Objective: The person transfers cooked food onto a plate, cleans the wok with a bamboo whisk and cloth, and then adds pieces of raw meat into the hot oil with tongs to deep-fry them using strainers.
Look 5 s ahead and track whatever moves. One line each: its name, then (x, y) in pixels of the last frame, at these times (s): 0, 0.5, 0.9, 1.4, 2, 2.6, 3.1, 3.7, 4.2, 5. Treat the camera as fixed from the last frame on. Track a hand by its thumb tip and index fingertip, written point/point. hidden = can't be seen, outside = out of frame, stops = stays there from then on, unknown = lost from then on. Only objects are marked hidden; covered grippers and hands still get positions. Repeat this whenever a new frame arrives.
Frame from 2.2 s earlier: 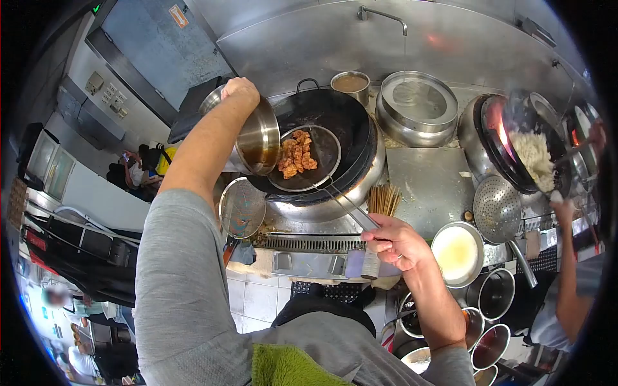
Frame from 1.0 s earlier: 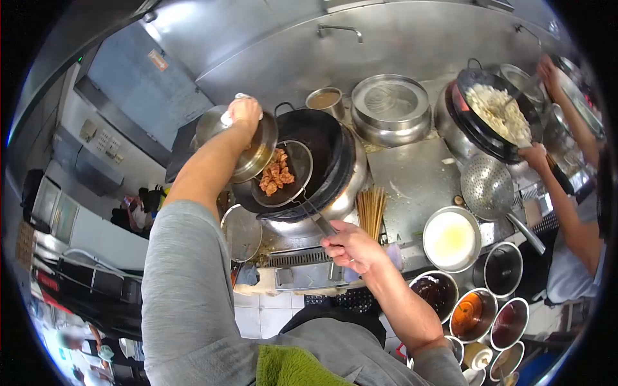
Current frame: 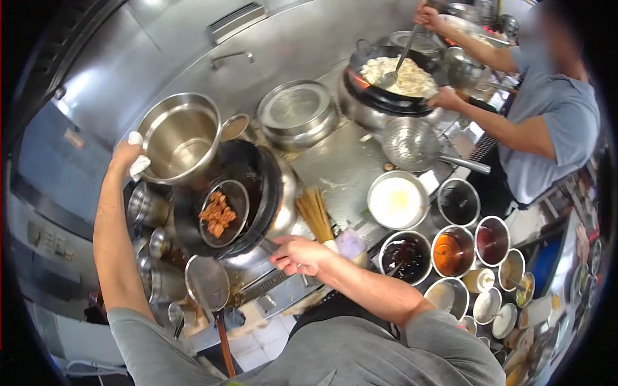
stainless steel pot: (180, 140) (334, 135) stops
white cloth: (138, 159) (300, 142) (290, 146) (253, 318) (247, 315) stops
mesh strainer with metal handle: (224, 213) (221, 212) (222, 209) (233, 196) (244, 173) (223, 153) (239, 154) (236, 119) (214, 140) (182, 177)
mesh strainer with wooden handle: (208, 283) (208, 283) (208, 283) (208, 283) (208, 283) (182, 290) (161, 265) (214, 197) (207, 225) (176, 238)
browned fried meat pieces: (217, 213) (214, 214) (215, 212) (227, 197) (234, 190) (231, 200) (231, 200) (231, 200) hidden hidden
left hand: (141, 148)/(139, 145) (298, 137)/(290, 135) (289, 132)/(291, 136) (252, 312)/(246, 307) (229, 335)/(214, 327) (228, 371)/(228, 368) (206, 360)/(206, 357) (205, 282)/(194, 263) (201, 311)/(190, 287) (201, 324)/(190, 304)
right hand: (275, 256)/(273, 240) (276, 257)/(267, 251) (279, 257)/(271, 247) (258, 251)/(252, 239) (254, 229)/(248, 213) (250, 217)/(243, 189) (282, 247)/(284, 218) (285, 202)/(281, 179) (252, 210)/(246, 195) (176, 181)/(178, 178)

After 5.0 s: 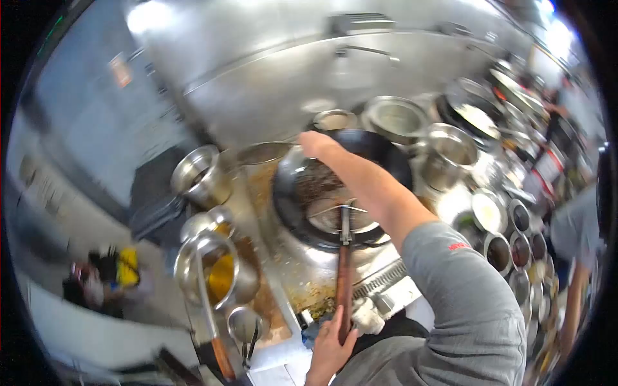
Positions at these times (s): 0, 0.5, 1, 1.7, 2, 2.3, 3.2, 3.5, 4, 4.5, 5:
mesh strainer with metal handle: (265, 153) (429, 111) (456, 139) stops
mesh strainer with wooden handle: (343, 212) (345, 210) (351, 202) stops
steel bowl of raw meat: hidden hidden hidden hidden hidden hidden hidden hidden outside (444, 365) outside
raw pink meat pieces: hidden hidden hidden hidden hidden hidden hidden hidden outside (440, 366) outside
left hand: (357, 331)/(340, 306) (346, 326)/(337, 300) (441, 344)/(444, 321) (450, 376)/(463, 364) (437, 384)/(451, 374) (434, 385)/(445, 376) outside outside/(471, 384) (459, 379)/(466, 371) (427, 365)/(421, 368) outside
right hand: (305, 149)/(304, 147) (480, 192)/(478, 187) (515, 217)/(494, 212) unknown

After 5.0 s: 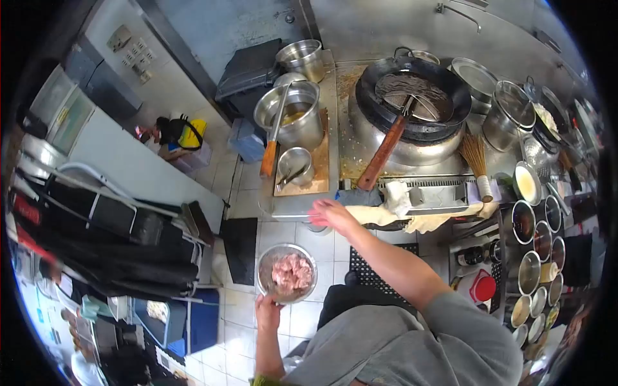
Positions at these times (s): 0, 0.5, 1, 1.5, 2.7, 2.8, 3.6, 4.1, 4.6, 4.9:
steel bowl of raw meat: (287, 273) (276, 278) (312, 197) (428, 133) (414, 139) (411, 138) (369, 206) (376, 256) (404, 172) (417, 124)
metal tongs with black grips: (293, 175) (298, 177) (444, 192) (495, 128) (410, 64) (418, 53) (468, 74) (478, 75) (457, 95) (453, 83)
raw pink meat pieces: (291, 273) (282, 279) (317, 199) (428, 135) (417, 141) (414, 140) (376, 204) (382, 254) (404, 174) (417, 126)
left hand: (273, 295)/(271, 289) (267, 302)/(269, 290) (295, 225)/(296, 207) (416, 164)/(415, 154) (411, 165)/(405, 154) (410, 164)/(403, 153) (367, 247)/(353, 224) (369, 296)/(358, 275) (401, 204)/(399, 197) (414, 148)/(414, 142)
right hand: (315, 202)/(312, 204) (297, 184)/(294, 191) (445, 212)/(451, 210) (519, 148)/(514, 123) (423, 65)/(423, 64) (433, 52)/(432, 52) (485, 73)/(482, 72) (497, 76)/(496, 74) (491, 101)/(479, 86) (479, 82)/(475, 78)

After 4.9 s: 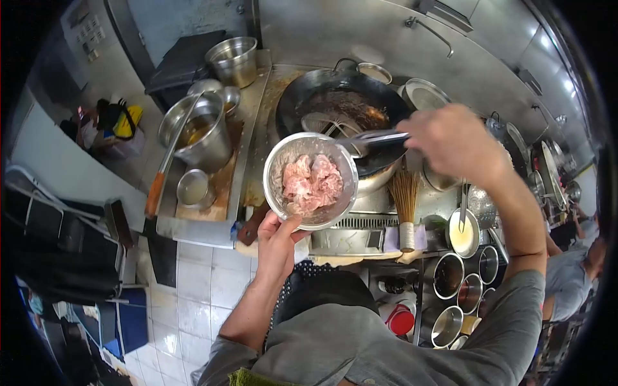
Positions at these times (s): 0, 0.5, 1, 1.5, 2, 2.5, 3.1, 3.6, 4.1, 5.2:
steel bowl of raw meat: (310, 181) (320, 140) (301, 158) (330, 151) (320, 136) (301, 153) (325, 144) (303, 153) (335, 148) (341, 135)
metal tongs with black grips: (372, 139) (386, 84) (373, 78) (367, 123) (392, 60) (363, 60) (392, 82) (378, 82) (373, 103) (411, 119)
raw pink meat pieces: (311, 183) (319, 144) (303, 160) (328, 155) (323, 142) (305, 159) (327, 151) (306, 159) (336, 156) (342, 142)
left hand: (298, 215)/(300, 207) (314, 172)/(313, 166) (292, 189)/(291, 180) (312, 182)/(313, 178) (310, 164)/(310, 156) (292, 184)/(292, 175) (314, 170)/(315, 164) (292, 182)/(293, 175) (319, 175)/(320, 170) (331, 163)/(331, 156)
right hand: (415, 144)/(411, 135) (418, 89)/(415, 83) (386, 86)/(390, 83) (405, 128)/(405, 116) (424, 64)/(420, 57) (383, 66)/(391, 66) (435, 83)/(428, 76) (396, 90)/(399, 84) (408, 103)/(403, 96) (440, 125)/(441, 117)

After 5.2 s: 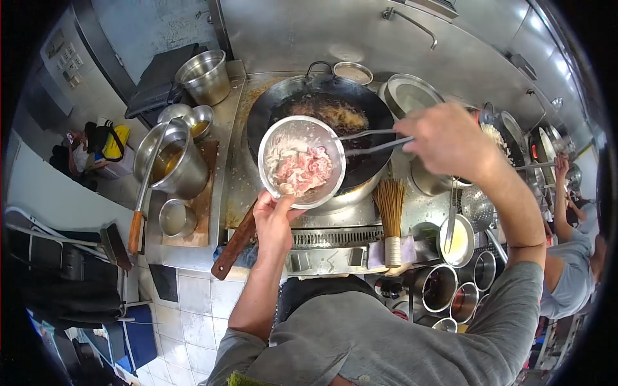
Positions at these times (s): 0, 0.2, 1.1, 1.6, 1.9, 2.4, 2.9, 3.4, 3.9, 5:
steel bowl of raw meat: (301, 162) (314, 162) (272, 175) (270, 169) (264, 169) (272, 167) (270, 160) (244, 179) stops
metal tongs with black grips: (375, 142) (371, 149) (358, 154) (360, 100) (337, 115) (311, 175) (319, 128) (311, 95) (299, 96) (343, 64)
raw pink meat pieces: (302, 170) (317, 170) (270, 186) (271, 184) (266, 184) (267, 176) (276, 175) (253, 192) (244, 187) (248, 196)
left hand: (291, 195)/(291, 187) (304, 194)/(303, 184) (255, 211)/(257, 205) (258, 199)/(258, 193) (251, 202)/(251, 191) (257, 201)/(260, 191) (259, 189)/(260, 184) (237, 212)/(236, 203) (235, 209)/(237, 205) (236, 210)/(237, 210)
right hand: (412, 146)/(414, 135) (403, 150)/(404, 143) (411, 173)/(401, 143) (397, 103)/(397, 95) (356, 115)/(359, 111) (353, 181)/(354, 167) (363, 122)/(360, 112) (335, 95)/(335, 90) (347, 108)/(343, 88) (364, 73)/(370, 69)

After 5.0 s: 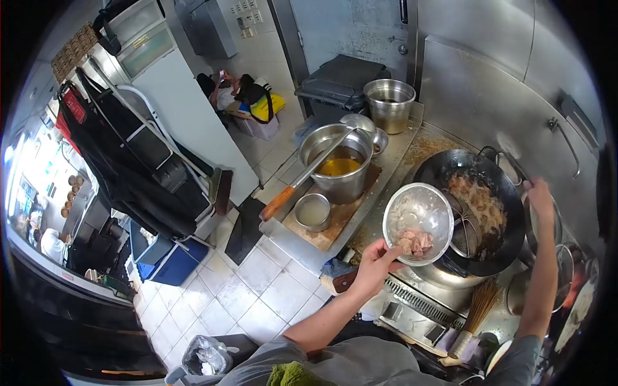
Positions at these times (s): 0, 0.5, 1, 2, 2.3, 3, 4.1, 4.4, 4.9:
steel bowl of raw meat: (418, 224) (452, 221) (452, 222) (420, 252) (427, 250) (445, 220) (447, 208) (441, 200) (444, 213)
metal tongs with black grips: (516, 167) (502, 230) (481, 241) (493, 185) (497, 173) (478, 230) (503, 209) (485, 194) (469, 216)
raw pink meat pieces: (415, 242) (447, 240) (439, 233) (415, 268) (417, 269) (437, 240) (466, 207) (450, 186) (437, 214)
left hand: (399, 248)/(400, 248) (430, 245)/(432, 239) (428, 250)/(432, 241) (392, 275)/(397, 264) (400, 271)/(404, 266) (425, 241)/(430, 235) (430, 234)/(431, 225) (428, 224)/(426, 215) (427, 238)/(425, 239)
right hand: (528, 184)/(532, 182) (525, 257)/(530, 236) (509, 258)/(509, 248) (506, 190)/(508, 187) (503, 183)/(508, 181) (502, 251)/(505, 229) (528, 224)/(527, 214) (513, 213)/(514, 200) (494, 230)/(496, 225)

